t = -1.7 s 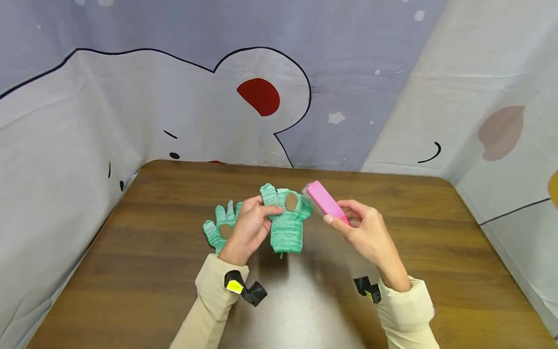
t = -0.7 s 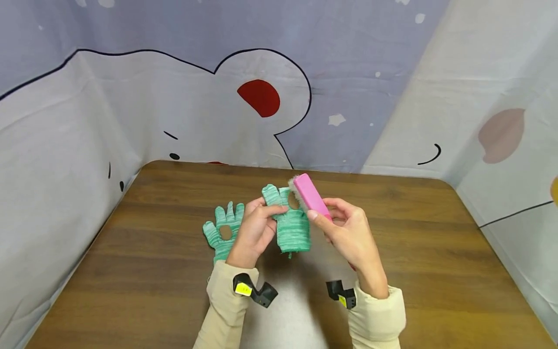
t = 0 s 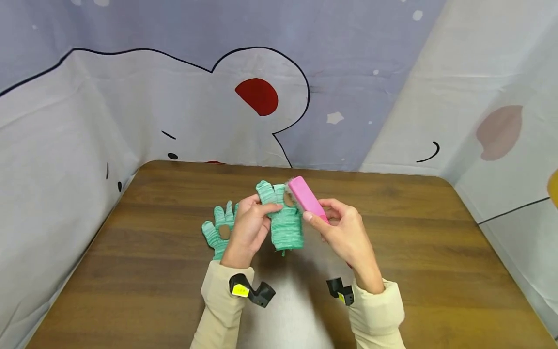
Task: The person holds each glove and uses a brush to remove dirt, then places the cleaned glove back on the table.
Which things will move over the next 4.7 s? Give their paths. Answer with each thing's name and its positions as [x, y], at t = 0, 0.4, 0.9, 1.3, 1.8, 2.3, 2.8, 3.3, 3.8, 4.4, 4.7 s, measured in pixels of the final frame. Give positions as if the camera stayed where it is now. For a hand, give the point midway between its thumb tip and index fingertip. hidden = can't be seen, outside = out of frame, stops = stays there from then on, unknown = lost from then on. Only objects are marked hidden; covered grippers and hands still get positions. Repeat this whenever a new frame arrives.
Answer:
pink cleaning brush: [310, 203] [312, 204] [321, 198] [313, 196] [299, 203] [304, 204] [321, 204] [307, 201] [302, 204] [313, 206] [313, 205]
left hand: [281, 201] [279, 202] [276, 199] [277, 198] [278, 197] [276, 197] [273, 198] [278, 199] [280, 200] [270, 194] [271, 194]
right hand: [308, 210] [312, 211] [319, 206] [311, 206] [299, 212] [304, 212] [319, 212] [307, 210] [302, 211] [313, 215] [314, 214]

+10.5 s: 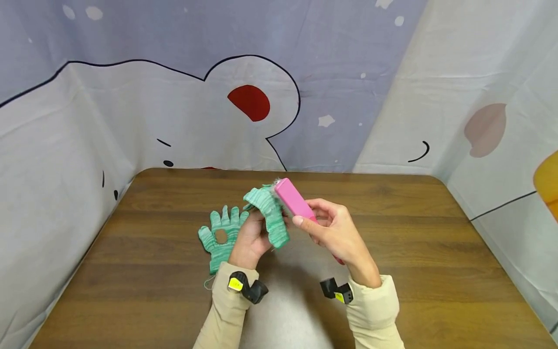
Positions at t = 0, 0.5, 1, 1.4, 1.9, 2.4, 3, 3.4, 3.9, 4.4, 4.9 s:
green knit glove: [273, 211] [273, 211] [275, 210] [280, 213] [283, 215] [284, 210] [286, 208] [288, 207] [288, 208] [288, 211] [284, 211]
pink cleaning brush: [296, 204] [299, 202] [305, 200] [312, 198] [311, 198] [306, 201] [300, 204] [298, 206] [301, 205] [304, 205] [320, 200]
right hand: [296, 213] [298, 212] [303, 211] [310, 208] [310, 208] [305, 211] [300, 214] [298, 215] [300, 214] [305, 212] [318, 207]

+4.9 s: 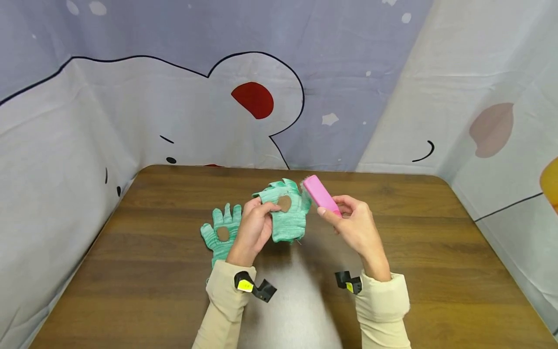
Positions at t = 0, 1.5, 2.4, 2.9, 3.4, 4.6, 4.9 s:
pink cleaning brush: [323, 199] [304, 202] [320, 198] [309, 197] [305, 202] [314, 196] [313, 196]
right hand: [321, 206] [304, 209] [320, 204] [309, 206] [305, 210] [314, 204] [314, 203]

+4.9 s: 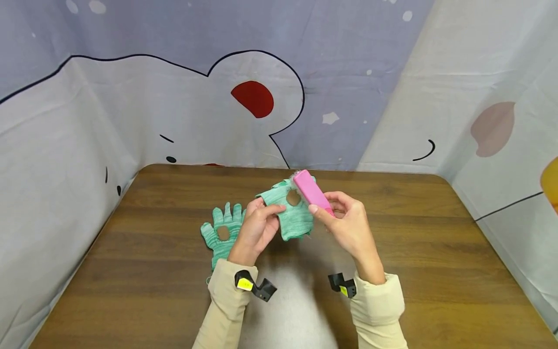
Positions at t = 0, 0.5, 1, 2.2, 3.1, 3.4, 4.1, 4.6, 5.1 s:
pink cleaning brush: [314, 195] [309, 198] [309, 199] [299, 200] [319, 197] [320, 196] [302, 199] [305, 198] [309, 198]
right hand: [314, 203] [309, 206] [309, 207] [300, 208] [318, 204] [320, 204] [303, 207] [305, 207] [308, 206]

